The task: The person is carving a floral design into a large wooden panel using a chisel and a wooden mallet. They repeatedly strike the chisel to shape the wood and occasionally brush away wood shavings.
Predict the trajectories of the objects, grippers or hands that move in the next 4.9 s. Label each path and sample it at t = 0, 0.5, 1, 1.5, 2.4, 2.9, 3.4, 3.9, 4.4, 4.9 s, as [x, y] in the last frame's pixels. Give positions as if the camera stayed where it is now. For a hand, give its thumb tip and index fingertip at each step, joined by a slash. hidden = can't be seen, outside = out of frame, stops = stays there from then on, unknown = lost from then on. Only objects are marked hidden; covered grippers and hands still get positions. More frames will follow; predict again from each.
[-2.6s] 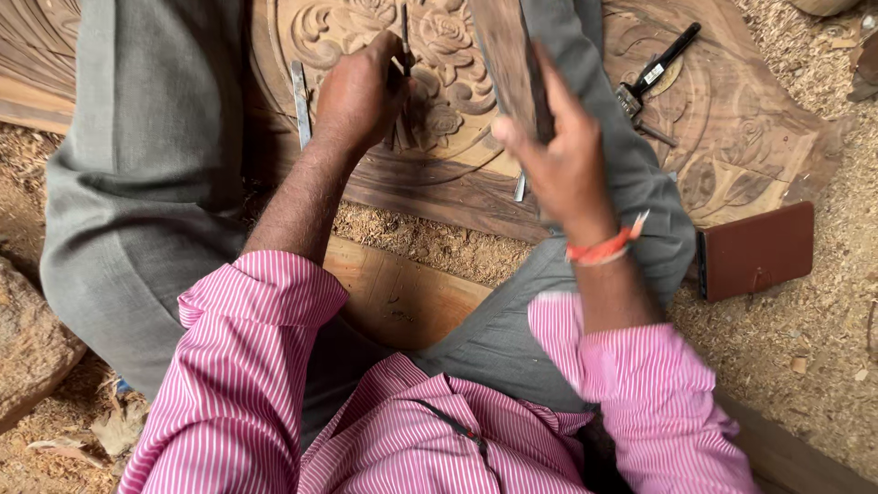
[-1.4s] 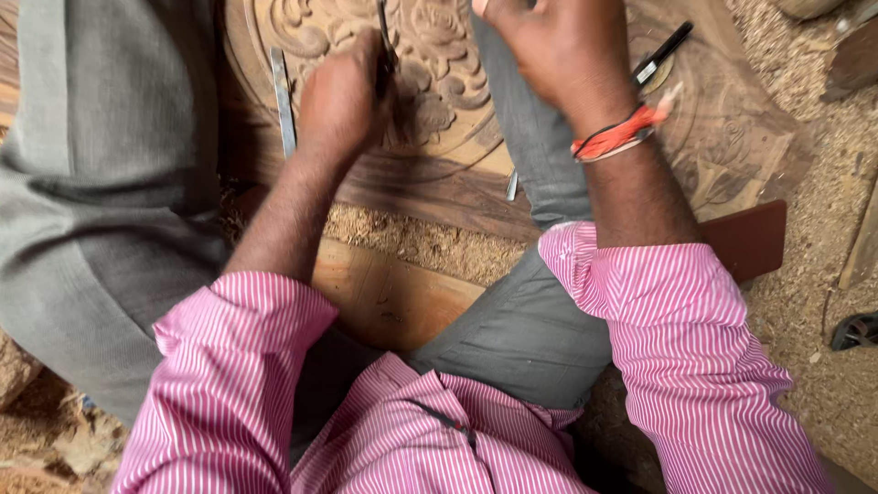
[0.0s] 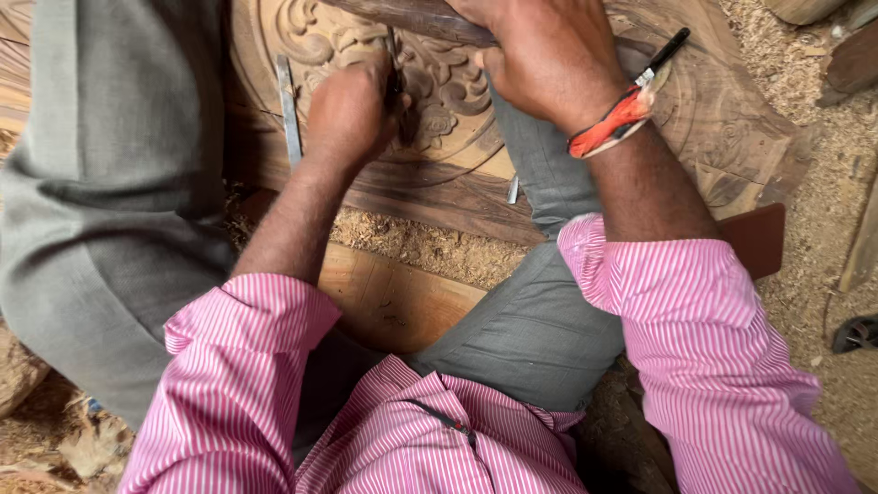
dark wooden mallet stick: hidden [453, 14] [519, 60] [539, 127] [573, 183] [531, 209] [577, 226] [556, 244] [581, 233] [553, 232]
thin metal carving chisel: [392, 62] [392, 63] [402, 85] [392, 157] [373, 287] [312, 184] [322, 231] stops
left hand: [402, 99]/[380, 88] [404, 99]/[384, 88] [418, 98]/[413, 88] [446, 120]/[449, 117] [367, 242]/[359, 232] [321, 167]/[309, 157] [442, 409]/[443, 390] [469, 412]/[462, 396] [459, 423]/[468, 408] [396, 330]/[387, 308]

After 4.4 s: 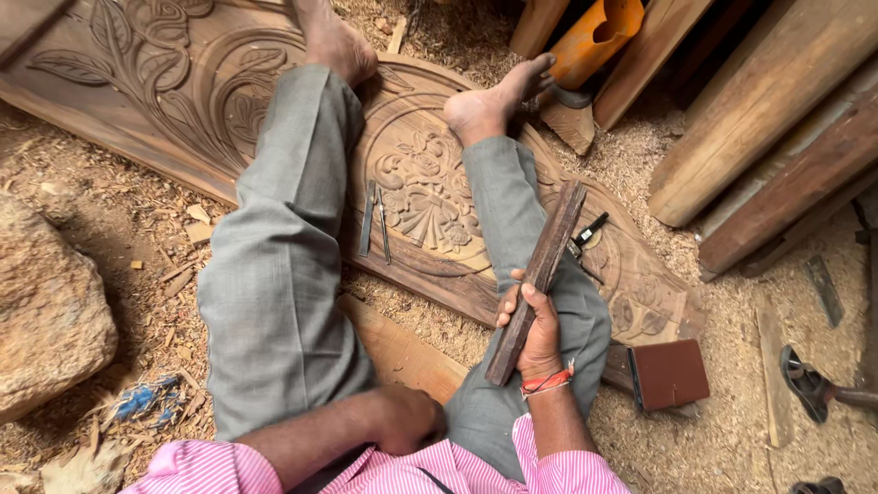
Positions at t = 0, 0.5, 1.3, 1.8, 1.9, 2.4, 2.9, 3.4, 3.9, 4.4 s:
dark wooden mallet stick: [538, 279] [519, 276] [502, 256] [514, 266] [506, 270] [495, 264] [493, 239] [497, 218] [481, 131] [511, 110]
thin metal carving chisel: [383, 225] [383, 225] [379, 201] [409, 190] [408, 191] [397, 184] [446, 119] stops
left hand: [425, 453]/[434, 446] [383, 358]/[377, 342] [372, 239]/[353, 238] [390, 210]/[387, 218] [392, 212]/[386, 214] [391, 210]/[391, 196] [430, 157]/[431, 148] [430, 155]/[429, 145] [430, 164]/[430, 147] [426, 167]/[427, 153]
right hand: [527, 288]/[513, 276] [516, 287]/[496, 274] [500, 271]/[486, 259] [516, 274]/[489, 253] [510, 274]/[480, 256] [485, 277]/[477, 261] [479, 264]/[481, 242] [488, 245]/[489, 222] [484, 169]/[506, 113] [490, 142]/[522, 95]

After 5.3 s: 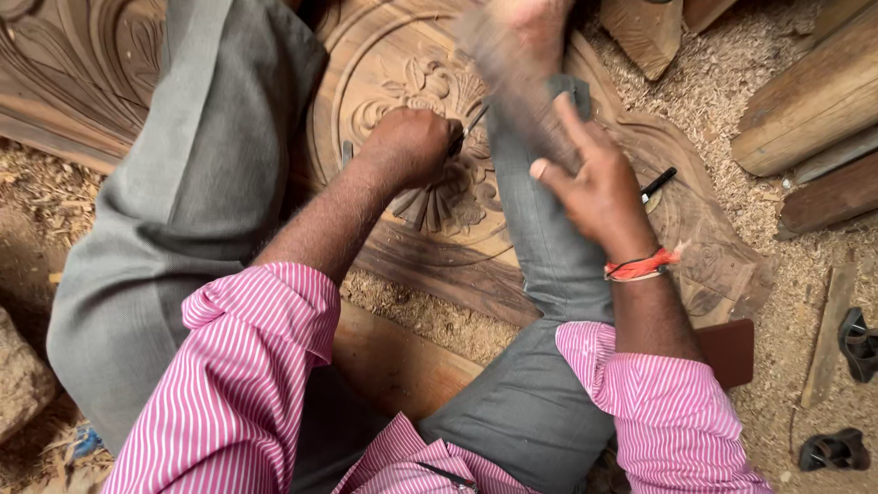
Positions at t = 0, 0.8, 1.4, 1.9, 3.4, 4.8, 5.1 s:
dark wooden mallet stick: [528, 103] [577, 106] [565, 118] [520, 151] [571, 176] [514, 168] [529, 169]
thin metal carving chisel: [466, 128] [466, 133] [463, 139] [461, 144] [468, 154] stops
left hand: [445, 162]/[444, 145] [438, 160]/[435, 154] [435, 162]/[432, 155] [435, 166]/[434, 157] [454, 173]/[451, 162] [452, 176]/[444, 167] [446, 179]/[443, 166]
right hand: [536, 175]/[567, 107] [547, 170]/[595, 103] [533, 168]/[590, 93] [529, 215]/[558, 148] [544, 225]/[586, 181] [506, 224]/[548, 173] [519, 213]/[570, 169]

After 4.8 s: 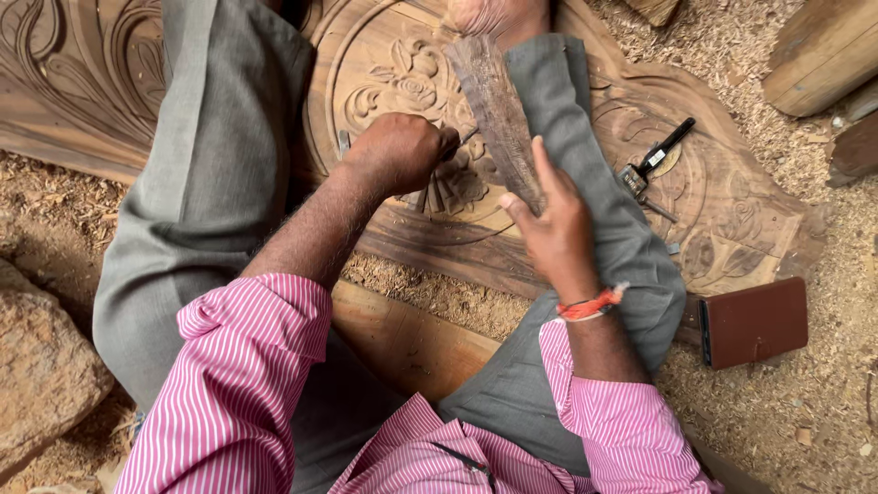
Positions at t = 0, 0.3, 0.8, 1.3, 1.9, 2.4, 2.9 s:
dark wooden mallet stick: [508, 140] [522, 139] [520, 149] [574, 138] [533, 161] [568, 143] [506, 173]
thin metal carving chisel: [460, 141] [461, 137] [459, 141] [461, 140] [460, 151] [457, 155] [455, 165]
left hand: [450, 157]/[442, 149] [445, 161]/[441, 149] [433, 160]/[437, 155] [432, 159]/[433, 156] [430, 160]/[426, 159] [433, 166]/[427, 167] [436, 169]/[431, 173]
right hand: [506, 200]/[545, 141] [517, 187]/[567, 133] [510, 201]/[552, 147] [529, 193]/[584, 142] [516, 199]/[559, 141] [526, 197]/[576, 148] [497, 218]/[534, 158]

